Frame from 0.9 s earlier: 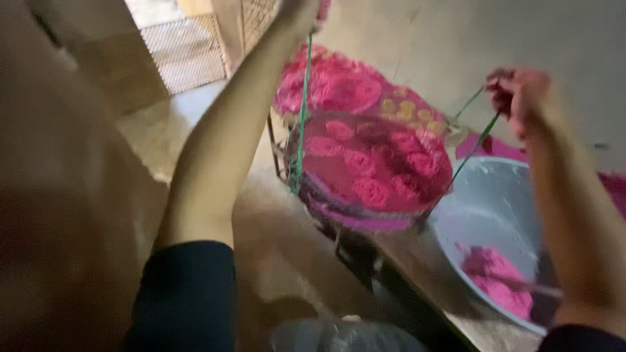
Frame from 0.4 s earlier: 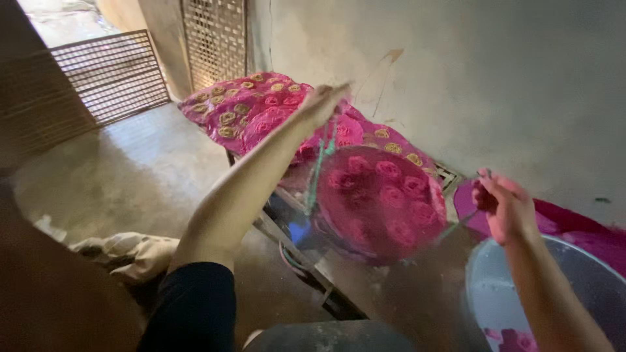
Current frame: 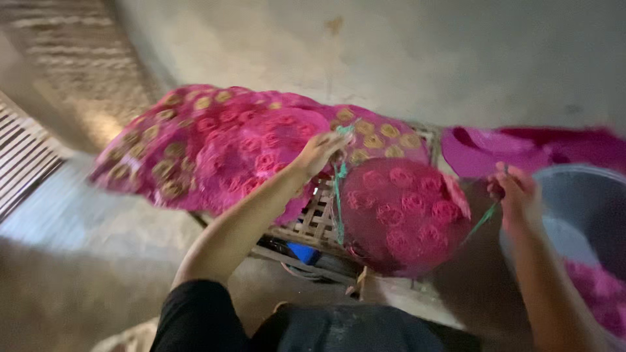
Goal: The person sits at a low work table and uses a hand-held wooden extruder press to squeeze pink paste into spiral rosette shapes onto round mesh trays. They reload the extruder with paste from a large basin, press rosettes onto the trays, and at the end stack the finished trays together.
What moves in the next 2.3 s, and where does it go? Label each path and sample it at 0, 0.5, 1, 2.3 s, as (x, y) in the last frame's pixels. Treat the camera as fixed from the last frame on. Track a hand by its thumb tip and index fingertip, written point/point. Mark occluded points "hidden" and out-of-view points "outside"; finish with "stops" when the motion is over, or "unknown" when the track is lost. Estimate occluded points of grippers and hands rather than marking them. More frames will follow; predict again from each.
stack of round bamboo trays with green string handles: (403, 219) (394, 228) stops
round pink mesh sheet with pink rosettes: (403, 210) (401, 227) (414, 231) (291, 204)
left hand: (347, 137)/(353, 141) (240, 223)/(232, 206) (362, 209)/(359, 191) (257, 164)/(257, 159)
right hand: (502, 169)/(498, 166) outside (476, 251)/(497, 260) (398, 287)/(409, 293)

